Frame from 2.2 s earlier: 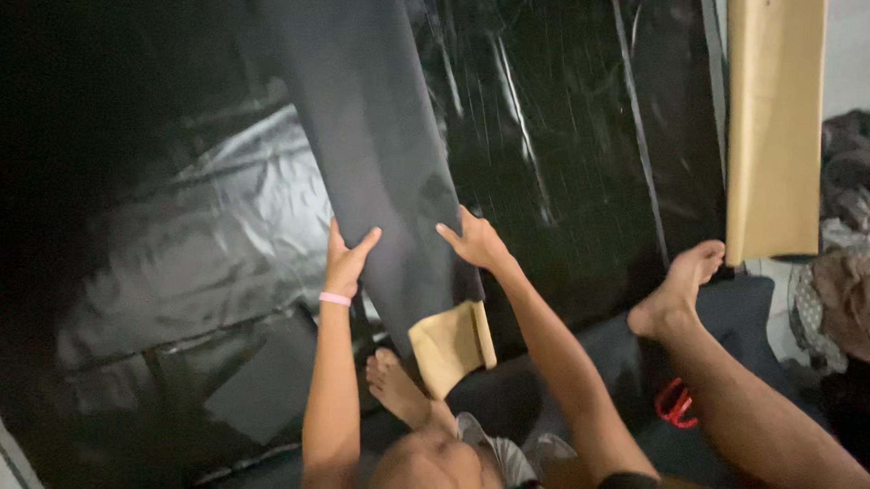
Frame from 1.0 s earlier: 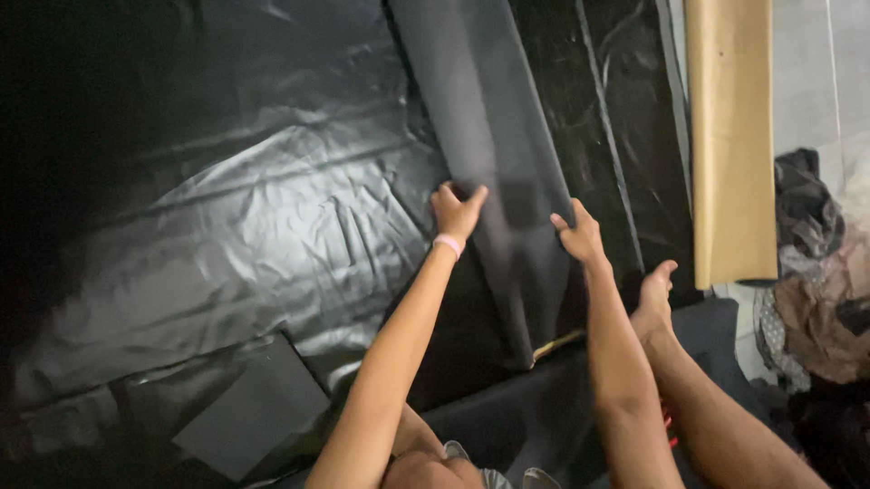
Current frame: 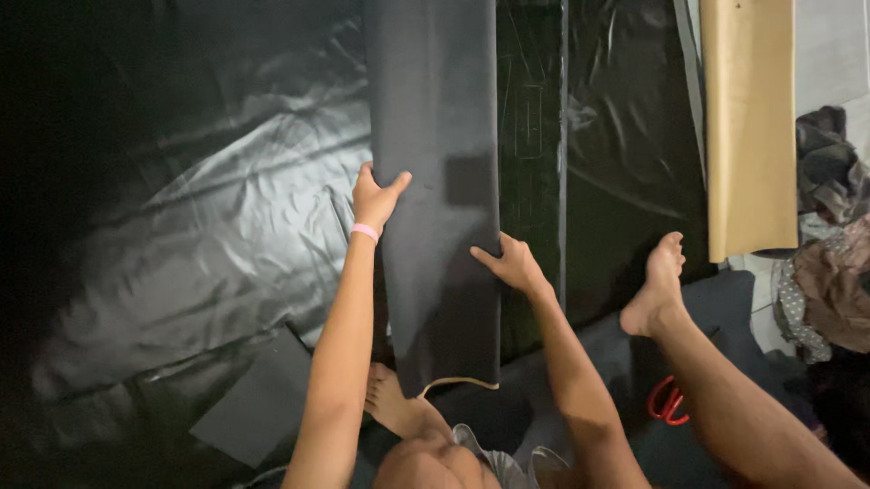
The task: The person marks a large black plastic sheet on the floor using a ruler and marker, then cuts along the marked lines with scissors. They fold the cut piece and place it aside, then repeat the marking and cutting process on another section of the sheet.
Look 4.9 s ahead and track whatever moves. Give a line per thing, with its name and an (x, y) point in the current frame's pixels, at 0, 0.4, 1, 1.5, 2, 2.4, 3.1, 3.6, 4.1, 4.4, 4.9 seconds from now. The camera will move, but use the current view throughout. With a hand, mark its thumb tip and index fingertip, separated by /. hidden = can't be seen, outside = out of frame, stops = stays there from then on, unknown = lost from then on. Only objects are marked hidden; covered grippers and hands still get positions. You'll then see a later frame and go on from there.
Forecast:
folded dark gray fabric with tan backing: (435, 183) (427, 185) (540, 182) (534, 182) (629, 122) outside (797, 8) stops
glossy black strip with gray edge: (183, 407) (183, 407) (183, 407) (183, 407) (183, 407) (183, 407) (183, 407) (183, 407) (163, 452) (165, 391) (485, 165)
left hand: (414, 164)/(384, 149) (414, 159)/(388, 126) (506, 210)/(477, 178) (508, 232)/(505, 204) (611, 148)/(612, 104) (858, 19)/outside (743, 147)/(738, 132) (341, 228)/(328, 231) (240, 356)/(230, 398) (262, 293)/(241, 300) (493, 203)/(473, 186)
right hand: (464, 245)/(482, 235) (509, 222)/(515, 210) (553, 203)/(563, 190) (560, 165)/(569, 153) (683, 40)/outside outside (825, 4)/outside (560, 207)/(561, 174) (528, 206)/(533, 178) (532, 211)/(537, 179) (543, 218)/(549, 185)

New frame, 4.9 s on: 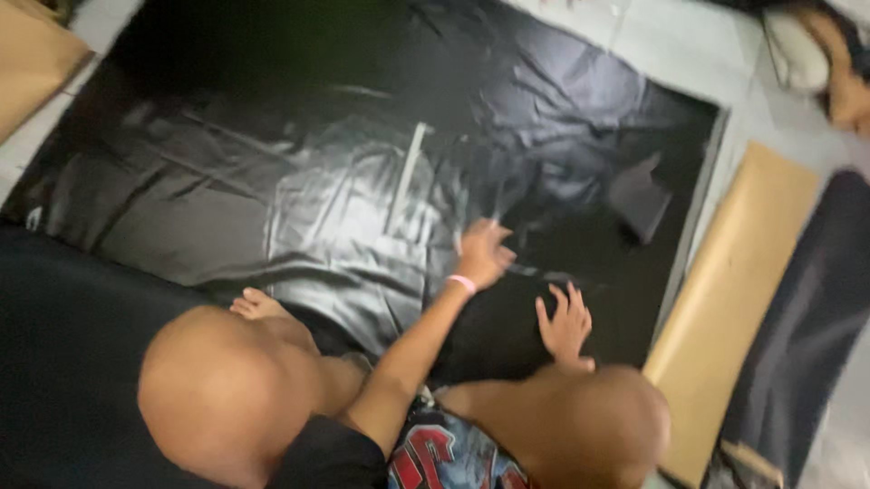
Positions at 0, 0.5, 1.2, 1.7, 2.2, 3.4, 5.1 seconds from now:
glossy black strip with gray edge: (523, 197) (567, 226) (467, 154) (422, 134) (424, 111) (432, 140) (432, 140)
pinkish-gray ruler template: hidden hidden hidden hidden outside outside (382, 17)
left hand: (508, 248)/(503, 228) (438, 227)/(402, 219) (324, 117)/(298, 114) (473, 172)/(479, 137) (473, 89)/(474, 69) (409, 96)/(402, 74) (369, 69)/(371, 42)
right hand: (533, 291)/(553, 271) (592, 322)/(602, 314) (574, 286)/(586, 285) (568, 267)/(580, 270) (566, 257)/(577, 261) outside outside

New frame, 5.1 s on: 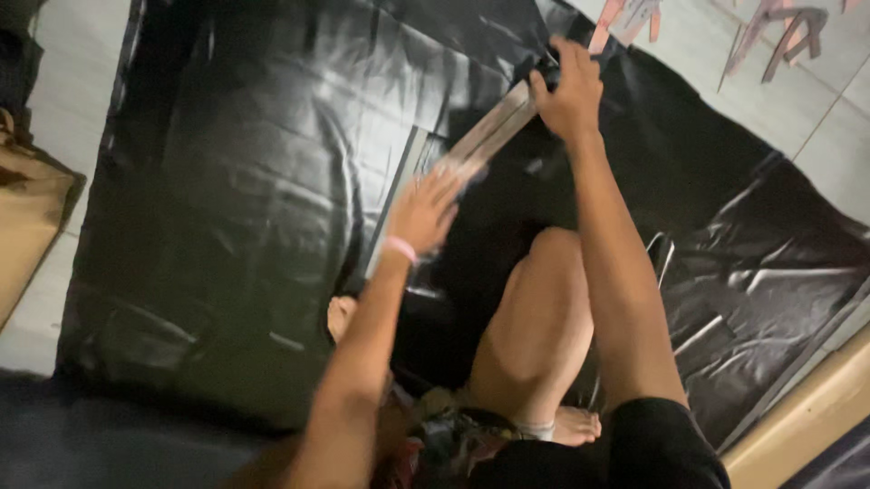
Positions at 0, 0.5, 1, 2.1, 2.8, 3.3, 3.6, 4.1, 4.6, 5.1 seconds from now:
pinkish-gray ruler template: (484, 136) (453, 204) (449, 200) (428, 235) (432, 237) (431, 236) (428, 234) (426, 236) (427, 232) (435, 215)
thin marking pen: hidden hidden hidden (464, 359) hidden hidden hidden hidden hidden (402, 278)
left hand: (459, 210)/(466, 175) (443, 260)/(449, 230) (442, 247)/(447, 225) (460, 319)/(458, 284) (408, 274)/(419, 219) (404, 286)/(420, 229) (403, 286)/(421, 231) (400, 285)/(419, 232) (400, 285)/(410, 231) (406, 278)/(441, 234)

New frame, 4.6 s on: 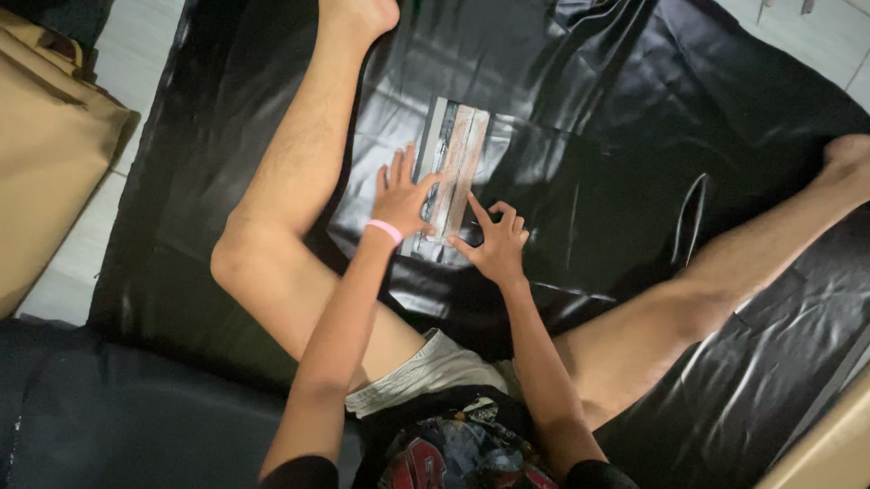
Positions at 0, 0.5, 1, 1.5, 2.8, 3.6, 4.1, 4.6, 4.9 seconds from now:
pinkish-gray ruler template: (458, 174) (464, 167) (462, 167) (458, 162) (452, 174) (486, 183) stops
thin marking pen: hidden (437, 206) (433, 211) (485, 107) (477, 144) hidden hidden hidden hidden
left hand: (430, 233)/(441, 177) (435, 233)/(471, 188) (433, 236)/(467, 195) (465, 189)/(475, 168) (425, 235)/(443, 158) (461, 243)/(482, 160) (460, 231)/(481, 163) stops
right hand: (439, 237)/(466, 186) (439, 228)/(428, 207) (439, 236)/(427, 223) (485, 97)/(478, 92) (481, 155)/(471, 139) (478, 251)/(504, 207) (464, 252)/(493, 201) stops

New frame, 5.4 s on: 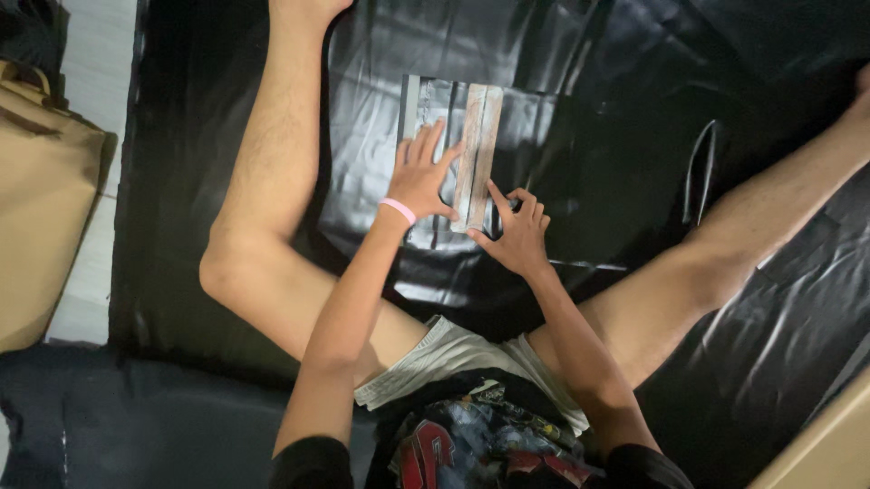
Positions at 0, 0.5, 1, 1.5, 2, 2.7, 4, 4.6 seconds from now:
pinkish-gray ruler template: (476, 159) (480, 158) (475, 159) (473, 158) (471, 157) (519, 167) (476, 178) (475, 177)
thin marking pen: hidden (524, 91) (491, 188) (472, 236) (478, 130) hidden hidden hidden
left hand: (453, 223)/(463, 145) (481, 160)/(496, 117) (452, 208)/(487, 127) (447, 214)/(482, 127) (443, 214)/(465, 131) (490, 231)/(514, 161) (453, 227)/(460, 161) (452, 233)/(461, 164)
right hand: (461, 231)/(487, 176) (539, 93)/(529, 81) (500, 207)/(486, 179) (492, 244)/(472, 236) (486, 143)/(479, 135) (510, 227)/(531, 178) (469, 239)/(486, 190) (465, 240)/(483, 191)

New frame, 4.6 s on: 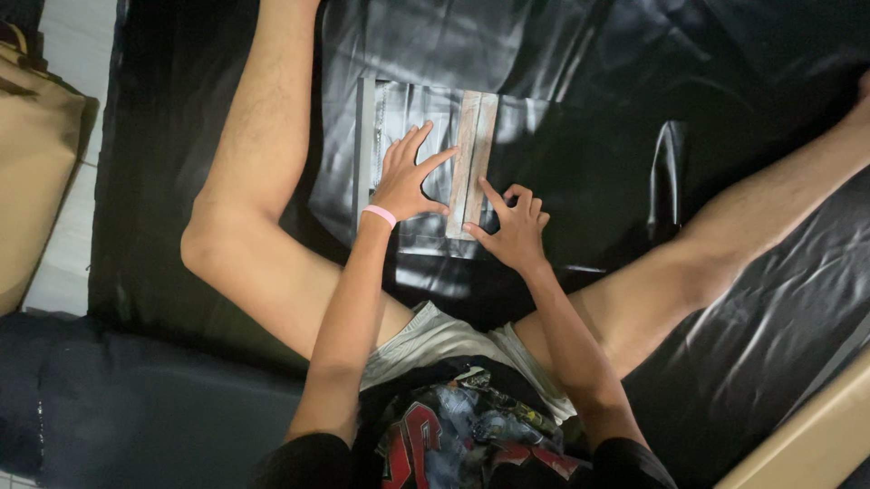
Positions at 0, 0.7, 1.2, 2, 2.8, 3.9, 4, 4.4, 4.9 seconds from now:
pinkish-gray ruler template: (472, 164) (470, 164) (469, 166) (471, 166) (468, 162) (506, 173) stops
thin marking pen: hidden hidden hidden (514, 103) (474, 237) (566, 225) (574, 224) stops
left hand: (446, 220)/(458, 150) (446, 220)/(457, 151) (446, 227)/(457, 152) (447, 225)/(484, 149) (444, 225)/(481, 146) (477, 237)/(495, 150) stops
right hand: (458, 228)/(479, 179) (458, 229)/(476, 179) (459, 230)/(476, 180) (527, 102)/(518, 94) (491, 251)/(475, 241) (510, 232)/(533, 187) (497, 246)/(523, 187) (499, 243)/(519, 184) (497, 238)/(518, 182)

